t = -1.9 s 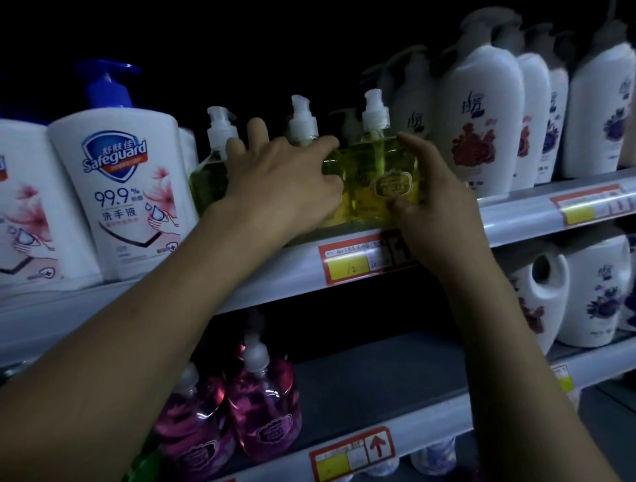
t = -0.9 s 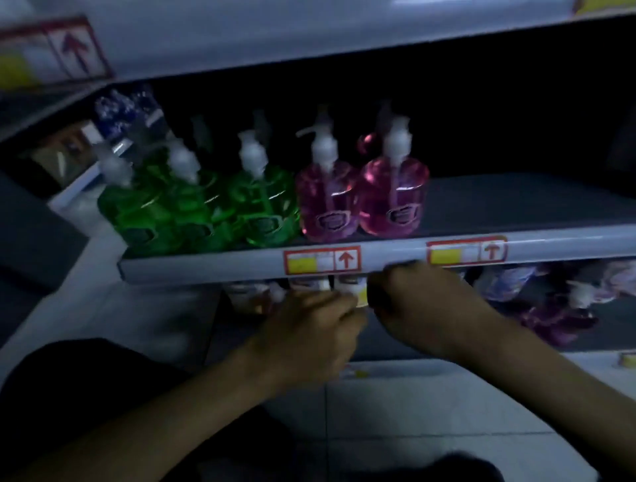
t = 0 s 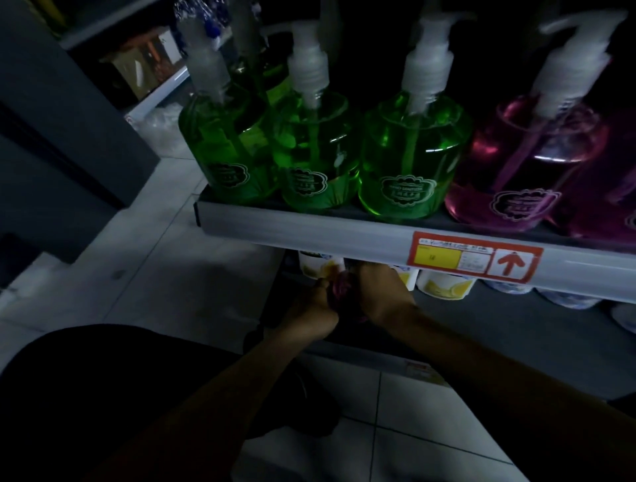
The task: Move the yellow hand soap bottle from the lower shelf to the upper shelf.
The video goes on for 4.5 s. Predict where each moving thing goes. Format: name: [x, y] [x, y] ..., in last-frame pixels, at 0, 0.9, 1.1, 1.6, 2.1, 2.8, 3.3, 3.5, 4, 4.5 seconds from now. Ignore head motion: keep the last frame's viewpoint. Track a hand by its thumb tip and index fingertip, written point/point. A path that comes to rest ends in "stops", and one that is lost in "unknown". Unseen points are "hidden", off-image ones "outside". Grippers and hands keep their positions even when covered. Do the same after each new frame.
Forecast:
pink hand soap pump bottle: [342, 288] outside outside outside outside outside outside stops
left hand: [335, 309]/[336, 287] outside outside outside outside outside outside [603, 384]/[611, 379] [607, 388]/[612, 370] [597, 441]/[610, 364]
right hand: [340, 285]/[350, 266] outside outside outside outside outside outside outside outside outside

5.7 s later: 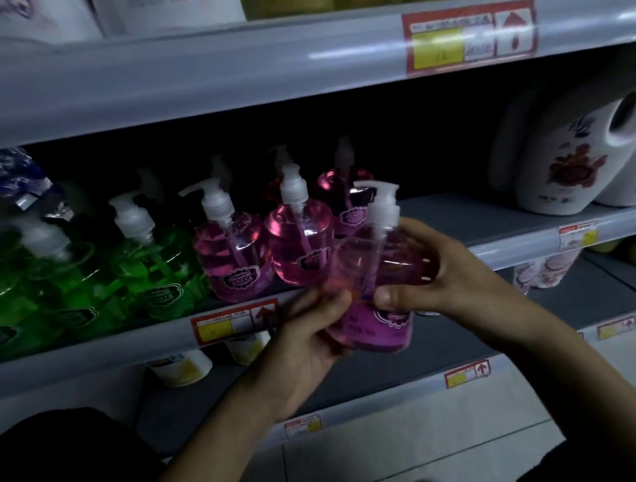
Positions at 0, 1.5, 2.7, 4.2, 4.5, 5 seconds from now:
pink hand soap pump bottle: [378, 288] [363, 221] [347, 228] [361, 224] stops
left hand: [361, 290]/[367, 275] [362, 272]/[366, 198] [243, 257]/[229, 208] [73, 287]/[59, 243] [98, 296]/[78, 236] outside
right hand: [381, 306]/[363, 230] [358, 180]/[360, 203] [326, 242]/[315, 192] [147, 291]/[126, 237] [146, 293]/[104, 237] [89, 305]/[47, 245]

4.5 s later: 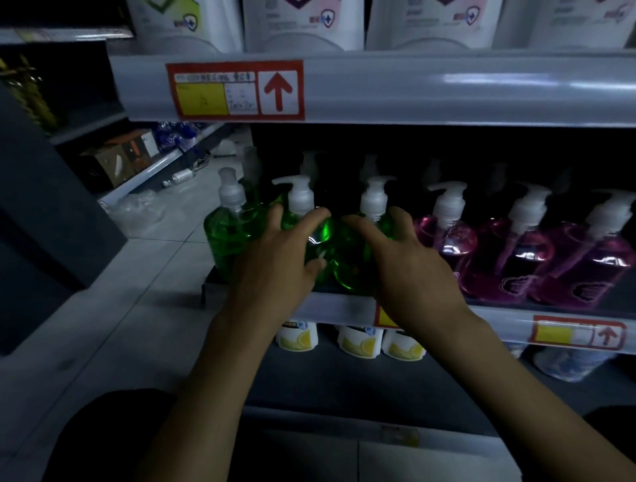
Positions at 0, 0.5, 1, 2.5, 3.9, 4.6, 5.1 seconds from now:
left hand: [323, 255]/[328, 201] [221, 227]/[244, 198] [264, 251]/[262, 198] outside outside outside outside
right hand: [360, 265]/[348, 208] [328, 261]/[318, 203] [297, 260]/[275, 209] outside outside outside outside

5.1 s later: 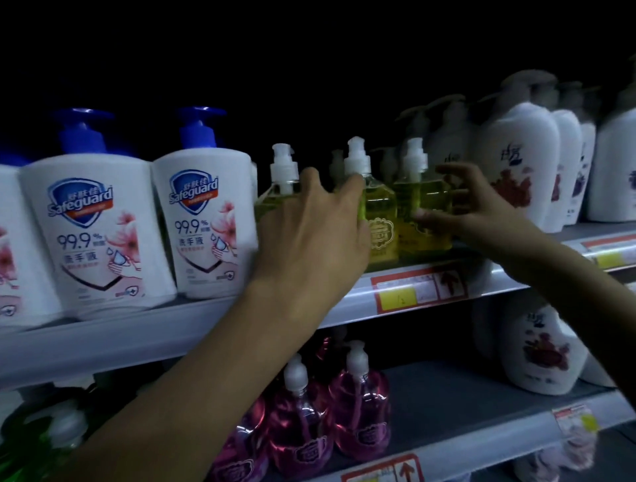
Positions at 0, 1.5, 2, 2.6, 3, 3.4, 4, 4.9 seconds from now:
yellow hand soap pump bottle: [421, 214] [427, 217] [426, 216] [435, 214] stops
left hand: [365, 212]/[354, 163] [393, 217]/[376, 164] [353, 223]/[355, 157] [305, 238]/[314, 177] [167, 207]/[173, 137] [110, 203]/[96, 129] outside [300, 451]/[314, 378]
right hand: [418, 216]/[428, 166] [436, 178]/[430, 156] [424, 242]/[431, 153] [359, 241]/[347, 175] [245, 230]/[251, 171] [199, 228]/[178, 137] [120, 355]/[129, 313] [370, 424]/[354, 358]

